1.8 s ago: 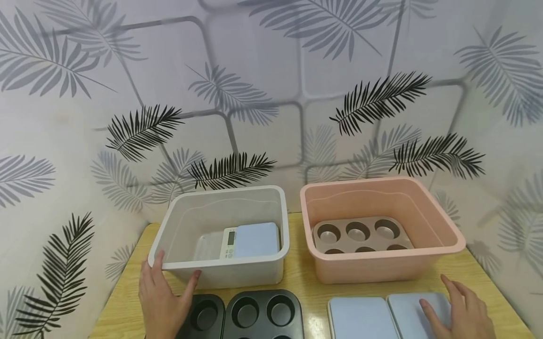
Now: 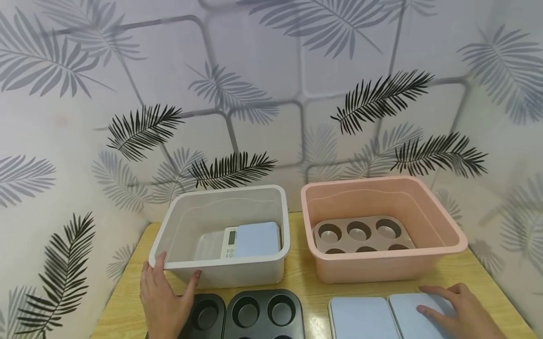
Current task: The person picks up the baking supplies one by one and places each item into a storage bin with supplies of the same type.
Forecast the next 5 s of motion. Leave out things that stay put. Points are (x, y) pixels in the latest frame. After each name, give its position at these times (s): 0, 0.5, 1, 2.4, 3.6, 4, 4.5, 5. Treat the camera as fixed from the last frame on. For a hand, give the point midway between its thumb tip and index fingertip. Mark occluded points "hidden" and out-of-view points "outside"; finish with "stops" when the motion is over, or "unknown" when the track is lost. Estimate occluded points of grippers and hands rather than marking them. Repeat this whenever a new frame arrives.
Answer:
white kitchen scale with pale blue platform: (423, 324) (423, 324) (427, 326) (450, 328) (450, 318) (437, 315) (421, 303) (391, 284)
right hand: (409, 288) (411, 291) (416, 291) (436, 295) (462, 286) (459, 299) (441, 287) (417, 266)

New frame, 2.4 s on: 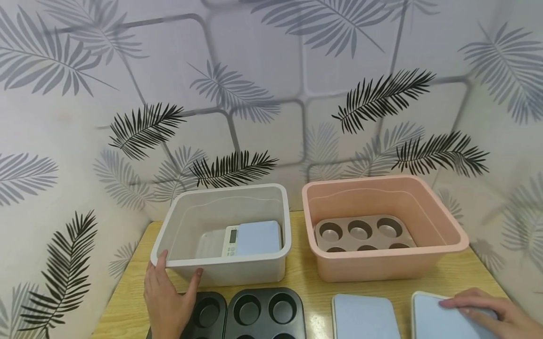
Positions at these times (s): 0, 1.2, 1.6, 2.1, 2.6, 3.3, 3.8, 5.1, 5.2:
white kitchen scale with pale blue platform: (451, 326) (451, 316) (438, 313) (422, 302) (393, 282) (355, 246) (324, 226) (262, 216) (258, 214)
right hand: (437, 294) (463, 284) (460, 298) (442, 285) (418, 265) (383, 233) (354, 210) (294, 197) (290, 195)

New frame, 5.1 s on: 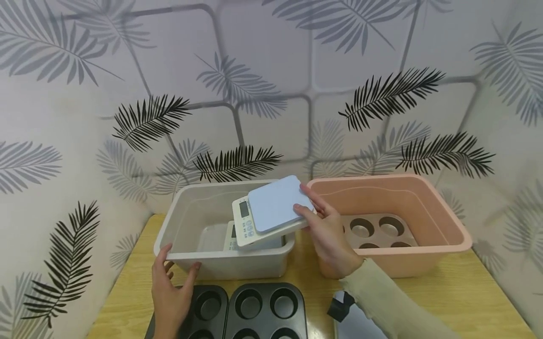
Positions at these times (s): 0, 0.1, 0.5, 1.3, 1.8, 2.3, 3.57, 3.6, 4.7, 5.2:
white kitchen scale with pale blue platform: (271, 210) (268, 208) (257, 205) (250, 210) (249, 212) (223, 238) stops
right hand: (298, 193) (294, 191) (279, 184) (263, 186) (261, 189) (263, 189) (290, 197) (291, 198) (326, 254) (335, 267)

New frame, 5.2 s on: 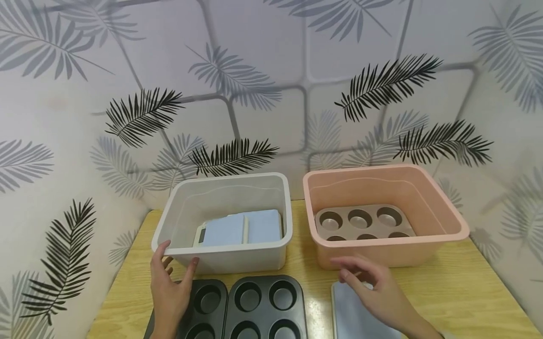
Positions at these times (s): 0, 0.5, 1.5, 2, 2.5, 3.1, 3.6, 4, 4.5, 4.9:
white kitchen scale with pale blue platform: (362, 319) (362, 319) (362, 319) (366, 316) (370, 315) (371, 317) (365, 319) (364, 315) (350, 305) (341, 299)
right hand: (333, 258) (350, 262) (362, 279) (363, 286) (369, 288) (372, 282) (370, 287) (376, 284) (367, 278) (363, 272)

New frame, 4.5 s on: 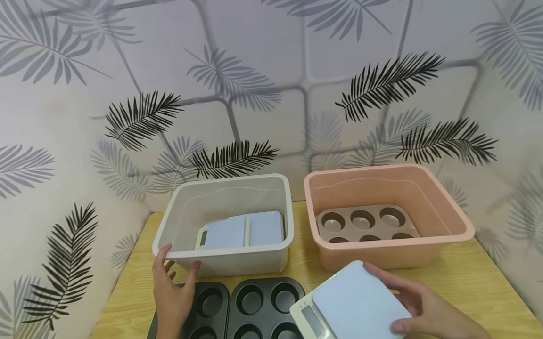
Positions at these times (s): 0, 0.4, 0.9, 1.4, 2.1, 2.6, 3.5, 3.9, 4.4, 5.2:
white kitchen scale with pale blue platform: (353, 310) (344, 303) (337, 291) (319, 268) (291, 232) (276, 218) (260, 195) (252, 195) (241, 201) (235, 208)
right hand: (370, 280) (366, 275) (363, 265) (348, 240) (316, 210) (300, 197) (281, 177) (271, 177) (258, 182) (250, 186)

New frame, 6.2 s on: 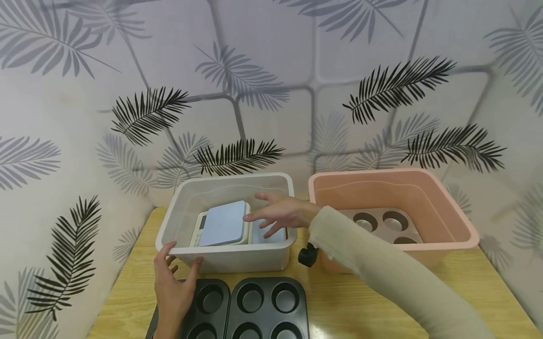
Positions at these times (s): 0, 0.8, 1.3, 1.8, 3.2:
right hand: (253, 202) (265, 197) (280, 193) (296, 194) (374, 199)

